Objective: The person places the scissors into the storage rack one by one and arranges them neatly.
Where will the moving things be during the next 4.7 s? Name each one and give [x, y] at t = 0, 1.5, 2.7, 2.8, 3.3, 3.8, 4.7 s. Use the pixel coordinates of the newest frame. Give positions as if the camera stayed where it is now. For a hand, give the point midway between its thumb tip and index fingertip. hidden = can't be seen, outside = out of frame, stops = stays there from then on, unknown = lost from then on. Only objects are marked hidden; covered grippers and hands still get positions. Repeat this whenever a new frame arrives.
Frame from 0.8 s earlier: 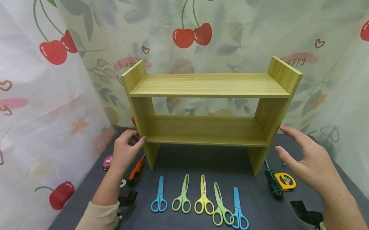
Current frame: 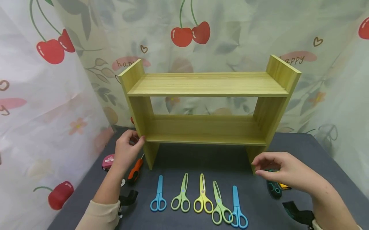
blue scissors: [237, 210] [237, 210] [246, 206] [248, 203] [265, 193] [282, 181] [299, 137]
right hand: [253, 168] [241, 206] [253, 210] [256, 208] [272, 200] [289, 189] [304, 145]

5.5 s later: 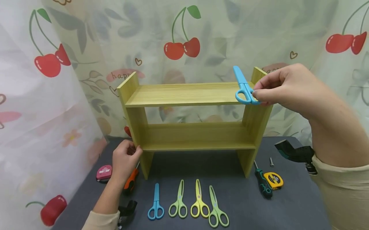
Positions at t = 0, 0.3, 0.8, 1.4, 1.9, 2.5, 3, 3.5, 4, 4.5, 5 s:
blue scissors: [244, 88] [228, 81] [199, 67] [167, 70] [145, 80] [137, 96] stops
right hand: [252, 97] [235, 90] [208, 75] [178, 78] [158, 84] [148, 95] [151, 92] [157, 85] [182, 81] [210, 93] [237, 114]

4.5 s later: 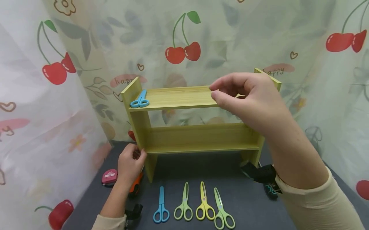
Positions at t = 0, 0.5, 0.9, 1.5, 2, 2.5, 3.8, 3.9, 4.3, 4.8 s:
light green scissors: [221, 211] [221, 211] [221, 211] [221, 211] [221, 211] [221, 211] [221, 211] [221, 210] [222, 208] [227, 202]
right hand: [212, 95] [239, 114] [251, 133] [245, 157] [236, 174] [231, 191] [226, 212] [227, 212] [230, 209] [236, 202]

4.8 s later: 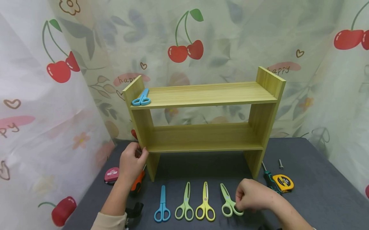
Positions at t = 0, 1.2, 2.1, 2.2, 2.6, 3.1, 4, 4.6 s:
light green scissors: [229, 203] [252, 188] [271, 182] [272, 182] [279, 175] [278, 158] [267, 117] [248, 92]
right hand: [238, 203] [263, 192] [280, 186] [282, 187] [289, 182] [287, 167] [274, 129] [254, 103]

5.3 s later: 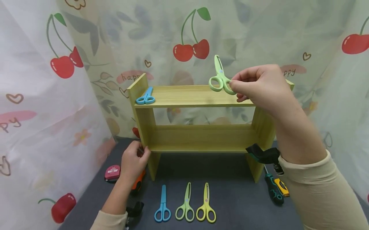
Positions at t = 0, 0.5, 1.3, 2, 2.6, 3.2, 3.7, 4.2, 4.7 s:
light green scissors: [221, 77] [199, 76] [169, 84] [166, 95] stops
right hand: [230, 87] [207, 85] [177, 91] [177, 98] [182, 97] [190, 102] [205, 116] [222, 133] [238, 150]

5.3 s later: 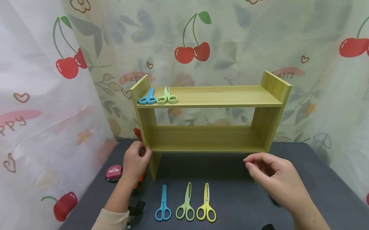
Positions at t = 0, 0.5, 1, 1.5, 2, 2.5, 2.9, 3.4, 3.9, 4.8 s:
yellow scissors: [206, 204] [206, 204] [206, 204] [206, 204] [207, 204] [207, 203] [211, 199] [220, 190] [234, 183] [263, 166]
right hand: [244, 162] [234, 170] [215, 182] [211, 204] [211, 207] [213, 208] [219, 203] [228, 195] [244, 190] [269, 175]

